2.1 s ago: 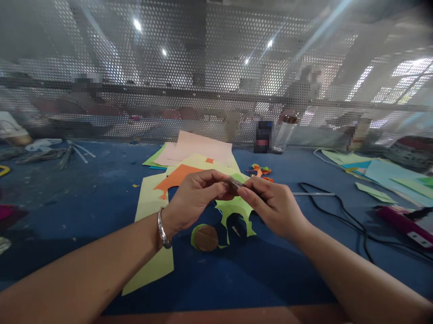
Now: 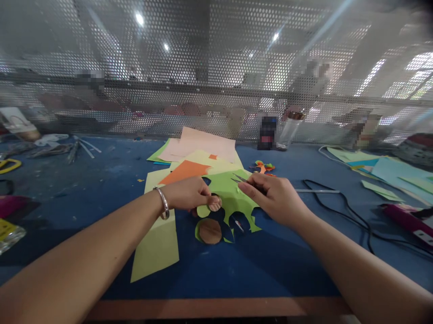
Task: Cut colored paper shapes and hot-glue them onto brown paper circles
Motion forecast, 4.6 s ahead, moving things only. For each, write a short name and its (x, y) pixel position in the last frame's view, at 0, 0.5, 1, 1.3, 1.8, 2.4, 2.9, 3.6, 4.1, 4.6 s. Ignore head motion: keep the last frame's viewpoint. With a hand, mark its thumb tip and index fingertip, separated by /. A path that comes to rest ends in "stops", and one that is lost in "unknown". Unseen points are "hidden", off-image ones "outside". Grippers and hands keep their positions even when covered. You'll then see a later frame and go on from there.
dark-handled thread snips: (252, 184) (249, 188) (246, 208) (244, 212) (243, 213) (248, 220) stops
large brown paper circle: (210, 231) (212, 231) (190, 195) hidden hidden hidden hidden hidden hidden hidden
small green paper circle: (203, 211) (200, 212) (197, 214) (199, 213) (209, 192) (228, 191) (233, 192) (234, 192) (234, 191) (233, 186)
left hand: (223, 200)/(212, 212) (209, 250)/(216, 220) (192, 198)/(192, 189) (203, 220)/(201, 207) (215, 198)/(211, 192) (241, 194)/(230, 192) (240, 189)/(231, 195) (244, 190)/(245, 201) (242, 199)/(243, 203) (240, 193)/(238, 199)
right hand: (239, 185)/(255, 197) (236, 188)/(255, 199) (232, 209)/(251, 216) (234, 215)/(250, 219) (236, 217)/(249, 218) (238, 201)/(236, 197) (238, 199)/(234, 198) (242, 195)/(241, 198) (243, 194)/(243, 198) (243, 191)/(243, 194)

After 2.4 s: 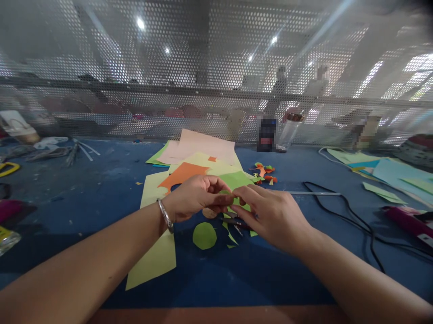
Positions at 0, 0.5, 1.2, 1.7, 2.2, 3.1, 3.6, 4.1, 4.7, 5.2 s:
dark-handled thread snips: (240, 223) (240, 223) (240, 223) (240, 223) (240, 223) (240, 223) (240, 223) (242, 218) (245, 205) (247, 187)
small green paper circle: (227, 194) (232, 195) (233, 195) (233, 195) (232, 190) (236, 189) (237, 191) (218, 184) (216, 172) (230, 182)
left hand: (240, 198)/(230, 195) (239, 193)/(230, 199) (243, 194)/(245, 205) (242, 203)/(242, 207) (239, 197)/(237, 203) (238, 191)/(234, 195) (241, 196)/(236, 200) (224, 185)/(221, 186) (221, 171)/(214, 172) (234, 179)/(226, 183)
right hand: (237, 205)/(236, 201) (237, 203)/(233, 202) (241, 198)/(241, 201) (242, 198)/(243, 202) (243, 195)/(243, 198) (241, 194)/(243, 197) (240, 196)/(243, 201) (243, 222)/(243, 221) (242, 201)/(245, 205) (244, 185)/(247, 190)

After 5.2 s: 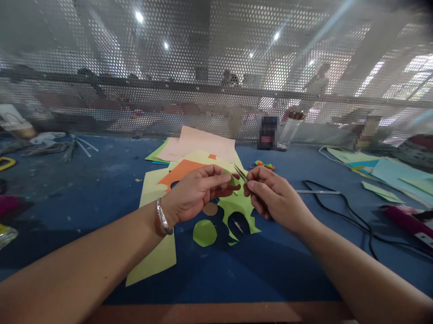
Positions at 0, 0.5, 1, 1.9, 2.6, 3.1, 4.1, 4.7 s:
dark-handled thread snips: (248, 184) (243, 186) (241, 184) (247, 194) (248, 230) stops
small green paper circle: (231, 179) (232, 182) (231, 183) (209, 214) (229, 195) (231, 196) (235, 192) (235, 192)
left hand: (235, 176)/(227, 180) (238, 182)/(233, 185) (240, 182)/(235, 188) (213, 210)/(210, 214) (236, 193)/(227, 195) (241, 198)/(233, 201) (237, 199)/(237, 197) (237, 200)/(235, 198)
right hand: (245, 183)/(248, 187) (239, 189)/(235, 183) (241, 189)/(235, 184) (238, 198)/(238, 194) (237, 203)/(234, 200) (240, 200)/(239, 204) (241, 195)/(243, 198) (241, 196)/(240, 195)

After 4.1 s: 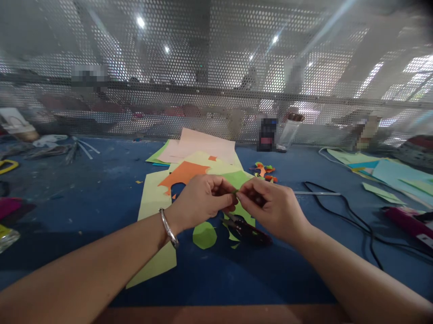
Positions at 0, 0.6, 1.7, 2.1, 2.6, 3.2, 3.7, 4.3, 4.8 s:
small green paper circle: (235, 194) (235, 194) (235, 195) (236, 196) (239, 197) (227, 221) (225, 235) stops
large green paper circle: (204, 235) (204, 235) (204, 235) (204, 235) (204, 235) (205, 237) (220, 198) (227, 195) (230, 192)
left hand: (237, 201)/(236, 199) (237, 202)/(235, 200) (245, 207)/(236, 207) (246, 208)/(236, 208) (247, 202)/(239, 213) (203, 238)/(205, 228) (223, 199)/(216, 189) (232, 196)/(229, 193) (239, 201)/(238, 192)
right hand: (241, 197)/(243, 200) (241, 198)/(240, 197) (242, 198)/(243, 200) (241, 197)/(242, 201) (241, 197)/(243, 204) (236, 225)/(236, 231) (228, 227)/(228, 230) (237, 204)/(235, 204) (240, 198)/(243, 200)

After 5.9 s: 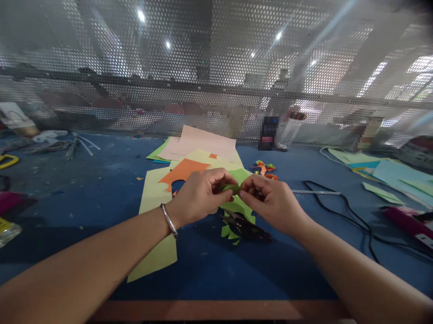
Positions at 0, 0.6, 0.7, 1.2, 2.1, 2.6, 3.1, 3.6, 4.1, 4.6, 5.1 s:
large green paper circle: (232, 188) (232, 189) (234, 189) (236, 184) (222, 183) (229, 187) (232, 187) (238, 187) (237, 187) (237, 191) (236, 192)
left hand: (236, 193)/(236, 190) (226, 194)/(228, 183) (229, 195)/(231, 184) (230, 191)/(227, 180) (222, 188)/(225, 180) (238, 190)/(225, 183) (237, 184)/(230, 183) (246, 194)/(242, 189) (241, 192)/(239, 193) (235, 197)/(238, 199) (243, 201)/(234, 206)
right hand: (240, 194)/(244, 198) (239, 196)/(245, 201) (241, 197)/(244, 201) (251, 192)/(253, 195) (253, 191)/(255, 197) (243, 195)/(239, 189) (242, 196)/(237, 194) (244, 193)/(246, 194) stops

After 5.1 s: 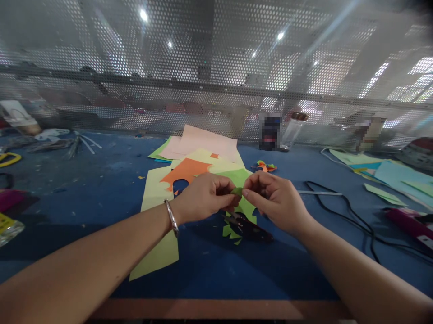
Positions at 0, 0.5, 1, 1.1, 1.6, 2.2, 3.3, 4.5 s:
small green paper circle: (227, 230) (227, 230) (227, 230) (227, 230) (227, 230) (227, 230) (234, 213) (239, 190)
large green paper circle: (238, 192) (240, 191) (239, 186) (239, 185) (238, 186) (236, 186) (223, 189) (235, 188)
left hand: (245, 201)/(236, 206) (242, 200)/(235, 205) (240, 182)/(239, 188) (240, 182)/(237, 187) (236, 181)/(233, 183) (239, 183)/(235, 188) (226, 187)/(225, 187) (237, 187)/(236, 188)
right hand: (243, 193)/(246, 194) (243, 193)/(248, 196) (245, 190)/(247, 189) (245, 191)/(246, 189) (245, 192)/(243, 185) (243, 193)/(242, 192) (239, 208)/(236, 211) (244, 192)/(244, 193)

